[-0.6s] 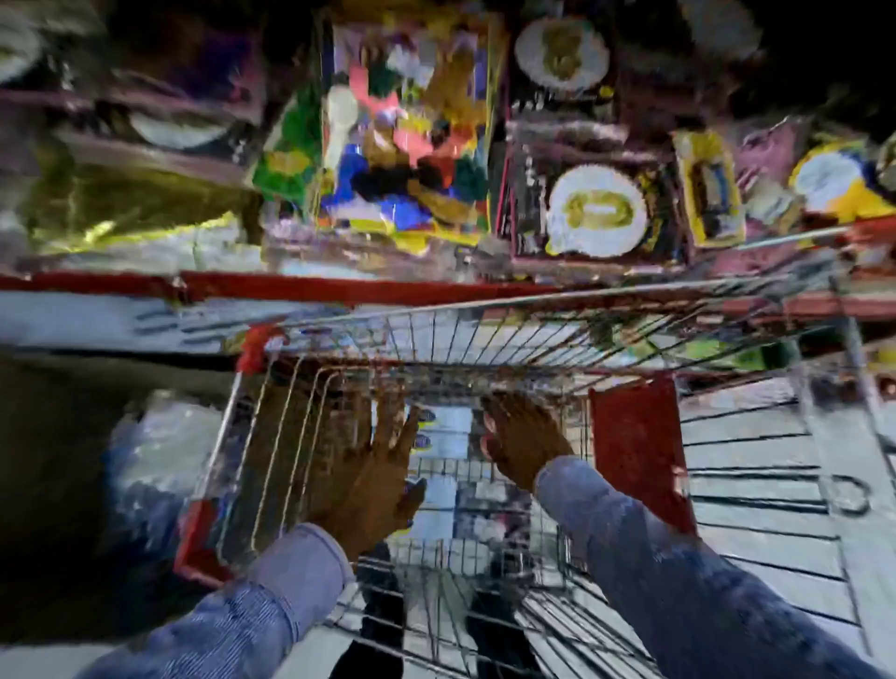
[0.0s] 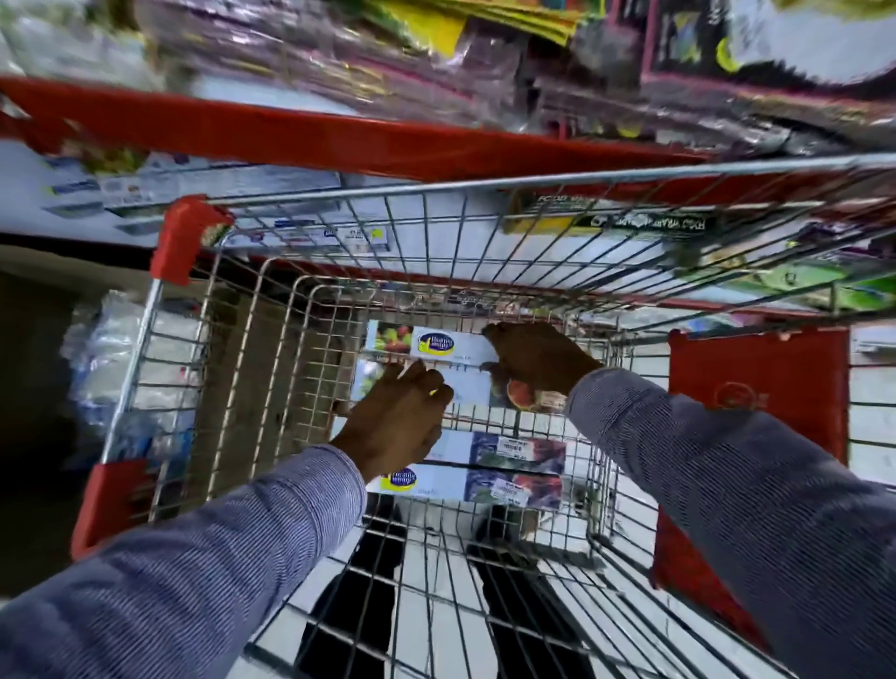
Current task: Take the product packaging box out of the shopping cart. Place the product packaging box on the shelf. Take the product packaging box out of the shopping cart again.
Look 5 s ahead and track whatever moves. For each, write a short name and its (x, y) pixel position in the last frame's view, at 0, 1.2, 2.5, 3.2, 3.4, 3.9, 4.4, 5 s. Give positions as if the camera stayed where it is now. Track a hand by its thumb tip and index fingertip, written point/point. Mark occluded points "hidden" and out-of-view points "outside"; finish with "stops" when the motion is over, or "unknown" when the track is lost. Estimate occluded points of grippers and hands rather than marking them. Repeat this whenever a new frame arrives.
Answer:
light blue wrap box with purple end: (462, 449) (462, 449) (462, 449) (462, 449) (462, 449) (462, 449) (462, 449) (474, 407)

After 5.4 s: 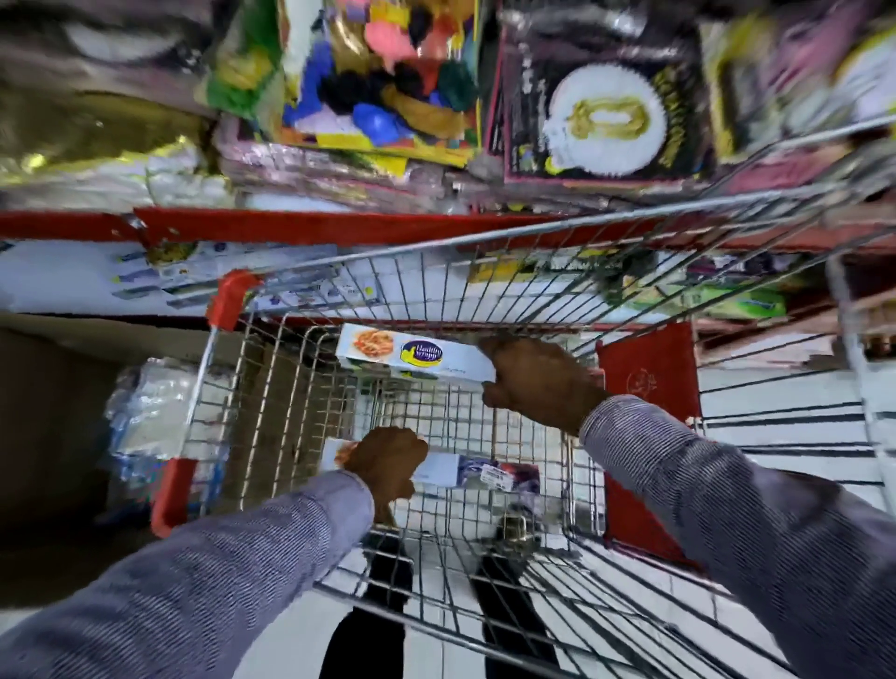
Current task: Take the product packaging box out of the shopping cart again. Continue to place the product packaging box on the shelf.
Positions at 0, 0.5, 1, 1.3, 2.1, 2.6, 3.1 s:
light blue wrap box with purple end and price sticker: (434, 470) (428, 179) hidden hidden hidden hidden hidden
left hand: (412, 483)/(419, 443) (364, 268)/(376, 92) unknown
right hand: (480, 388)/(477, 339) outside unknown

